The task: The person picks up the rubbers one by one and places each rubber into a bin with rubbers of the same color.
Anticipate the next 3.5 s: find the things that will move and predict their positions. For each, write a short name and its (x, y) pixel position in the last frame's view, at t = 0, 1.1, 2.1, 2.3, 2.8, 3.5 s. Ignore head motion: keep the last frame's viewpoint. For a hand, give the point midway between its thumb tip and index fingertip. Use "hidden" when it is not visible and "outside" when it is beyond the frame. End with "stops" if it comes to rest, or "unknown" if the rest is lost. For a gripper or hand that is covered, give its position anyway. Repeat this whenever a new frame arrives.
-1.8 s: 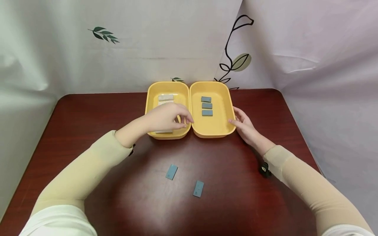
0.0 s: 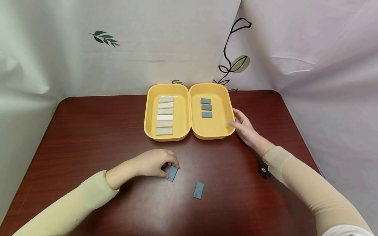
blue-grey rectangular rubber: (172, 174) (168, 175) (184, 149) (188, 135) (203, 115) (210, 114)
left hand: (169, 175) (165, 175) (177, 148) (182, 135) (197, 114) (206, 111)

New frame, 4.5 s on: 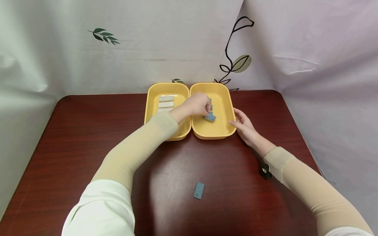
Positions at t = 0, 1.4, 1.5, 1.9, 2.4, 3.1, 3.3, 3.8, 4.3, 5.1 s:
left hand: (205, 114) (202, 121) stops

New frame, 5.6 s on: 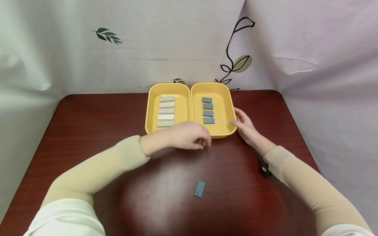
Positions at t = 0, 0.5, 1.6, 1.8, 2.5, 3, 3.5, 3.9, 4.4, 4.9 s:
blue-grey rectangular rubber: (200, 189) (200, 189) (200, 188) (200, 188) (198, 185) (196, 182) (199, 167) (203, 147) (208, 126) (211, 122)
left hand: (203, 148) (201, 167) (199, 189) (199, 191) (195, 191) (191, 187) (196, 170) (201, 148) (206, 125) (210, 122)

